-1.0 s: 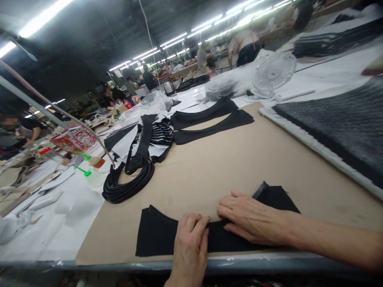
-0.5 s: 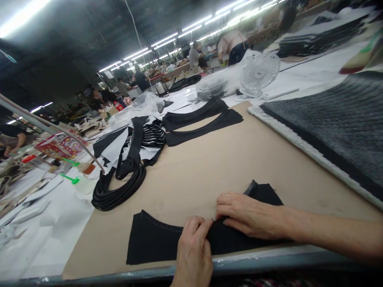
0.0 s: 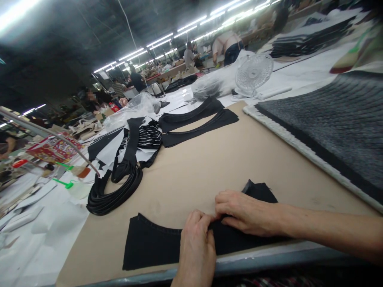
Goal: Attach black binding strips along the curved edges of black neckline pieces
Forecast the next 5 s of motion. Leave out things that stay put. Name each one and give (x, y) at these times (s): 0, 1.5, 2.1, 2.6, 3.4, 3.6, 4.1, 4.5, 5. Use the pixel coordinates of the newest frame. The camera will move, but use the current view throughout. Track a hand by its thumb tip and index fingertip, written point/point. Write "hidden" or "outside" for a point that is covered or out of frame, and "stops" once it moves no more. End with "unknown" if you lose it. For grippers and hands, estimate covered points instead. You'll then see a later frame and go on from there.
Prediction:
black curved neckline piece with binding: (206, 238) (218, 242) (218, 244) (213, 243) (212, 244) (209, 246) (213, 245) (214, 245) (215, 242)
left hand: (204, 232)/(218, 222) (207, 243)/(219, 229) (221, 249)/(229, 230) (232, 228)/(243, 218) (237, 240)/(242, 223) (239, 237)/(243, 222) (246, 227)/(258, 212) (248, 230)/(260, 215) (249, 236)/(260, 219)
right hand: (226, 221)/(222, 225) (242, 226)/(241, 231) (246, 230)/(242, 230) (253, 224)/(251, 226) (265, 225)/(253, 221) (269, 222)/(253, 216) (268, 215)/(262, 216) (271, 216)/(275, 222) (280, 215)/(272, 219)

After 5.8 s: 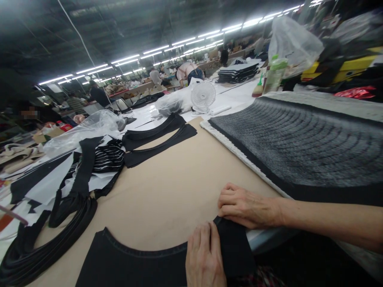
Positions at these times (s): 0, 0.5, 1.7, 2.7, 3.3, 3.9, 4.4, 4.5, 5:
left hand: (206, 244)/(213, 223) (208, 243)/(215, 220) (212, 237)/(225, 223) (213, 237)/(226, 224) (215, 238)/(226, 224) (219, 219)/(226, 222) (217, 215)/(224, 220) (211, 213)/(217, 216) (204, 224)/(213, 218)
right hand: (227, 216)/(226, 221) (229, 216)/(223, 218) (223, 210)/(225, 213) (218, 215)/(224, 217) (229, 211)/(228, 217) (242, 226)/(233, 227) (243, 230)/(232, 228) (243, 229)/(233, 228) (241, 223)/(234, 219)

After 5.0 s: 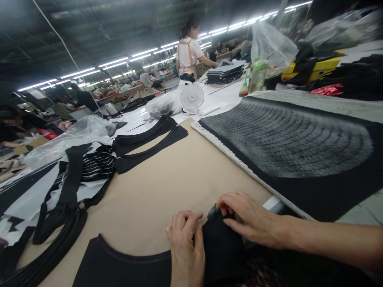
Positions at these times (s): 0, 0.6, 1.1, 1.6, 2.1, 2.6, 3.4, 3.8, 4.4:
black curved neckline piece with binding: (162, 269) (157, 271) (157, 270) (159, 267) (159, 264) (160, 262) (156, 263) (154, 264) (161, 263)
left hand: (195, 224)/(204, 217) (205, 210)/(205, 220) (202, 213)/(205, 219) (202, 213)/(205, 220) (202, 207)/(204, 221) (193, 239)/(200, 223) (187, 262)/(194, 242) (183, 264)/(192, 248) (196, 251)/(203, 228)
right hand: (231, 219)/(223, 216) (219, 216)/(216, 216) (217, 215)/(217, 216) (216, 223)/(222, 228) (218, 211)/(222, 217) (215, 208)/(217, 212) (213, 209)/(215, 214) (215, 211)/(216, 216) (211, 211)/(206, 212)

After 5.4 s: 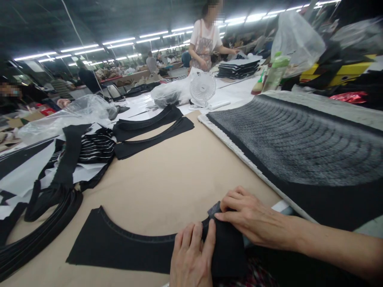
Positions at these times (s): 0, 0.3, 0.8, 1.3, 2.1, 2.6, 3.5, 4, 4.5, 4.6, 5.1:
black curved neckline piece with binding: (160, 255) (160, 255) (160, 254) (160, 254) (160, 254) (160, 252) (163, 246) (163, 246) (163, 247) (164, 248) (160, 255)
left hand: (203, 242)/(212, 221) (205, 243)/(212, 223) (204, 242)/(212, 224) (204, 243)/(213, 224) (203, 241)/(213, 223) (205, 239)/(212, 221) (207, 235)/(217, 216) (207, 234)/(218, 216) (208, 236)/(219, 217) (209, 236)/(220, 217) (213, 238)/(216, 218)
right hand: (229, 216)/(220, 222) (219, 214)/(210, 208) (218, 214)/(216, 214) (218, 212)/(217, 218) (224, 218)/(222, 222) (227, 218)/(223, 219) (231, 211)/(228, 213) (233, 210)/(229, 212) (248, 210)/(224, 204) (248, 219)/(221, 211) (237, 214)/(218, 209)

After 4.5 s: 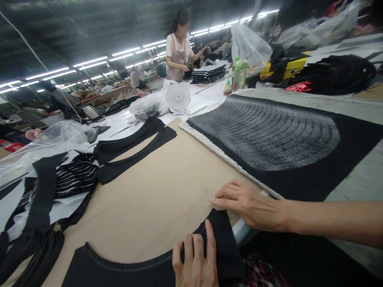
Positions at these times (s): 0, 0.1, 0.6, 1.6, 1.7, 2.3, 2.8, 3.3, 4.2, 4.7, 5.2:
black curved neckline piece with binding: (156, 273) (156, 274) (152, 283) (155, 280) (155, 280) (155, 279) (156, 279) (156, 279) (154, 279) (154, 281) (156, 286)
left hand: (202, 245)/(209, 222) (202, 245)/(209, 222) (206, 246)/(206, 225) (197, 252)/(197, 230) (197, 252)/(197, 229) (198, 252)/(197, 230) (198, 252)/(198, 229) (196, 253)/(197, 230) (198, 251)/(198, 228) (198, 252)/(199, 230) (193, 241)/(197, 228)
right hand: (232, 208)/(210, 208) (234, 217)/(208, 216) (221, 215)/(204, 215) (203, 223)/(203, 230) (203, 222)/(205, 231) (203, 223)/(204, 230) (203, 223)/(205, 229) (203, 223)/(204, 229) (209, 230)/(207, 233) (207, 221)/(199, 222) (213, 230)/(206, 230)

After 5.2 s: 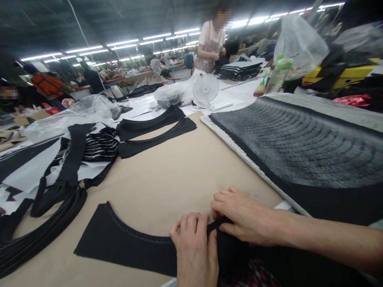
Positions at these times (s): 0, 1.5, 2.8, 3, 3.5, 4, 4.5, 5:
black curved neckline piece with binding: (166, 256) (155, 276) (157, 265) (157, 266) (159, 265) (157, 268) (157, 268) (157, 271)
left hand: (204, 229)/(211, 219) (199, 237)/(208, 235) (201, 230)/(211, 233) (205, 230)/(215, 236) (205, 234)/(216, 237) (204, 231)/(213, 235) (207, 236)/(216, 240) (206, 234)/(214, 242)
right hand: (226, 224)/(219, 223) (222, 227)/(220, 236) (222, 235)/(209, 218) (222, 233)/(208, 215) (223, 230)/(206, 213) (224, 232)/(207, 214) (225, 238)/(205, 213) (226, 242)/(206, 218)

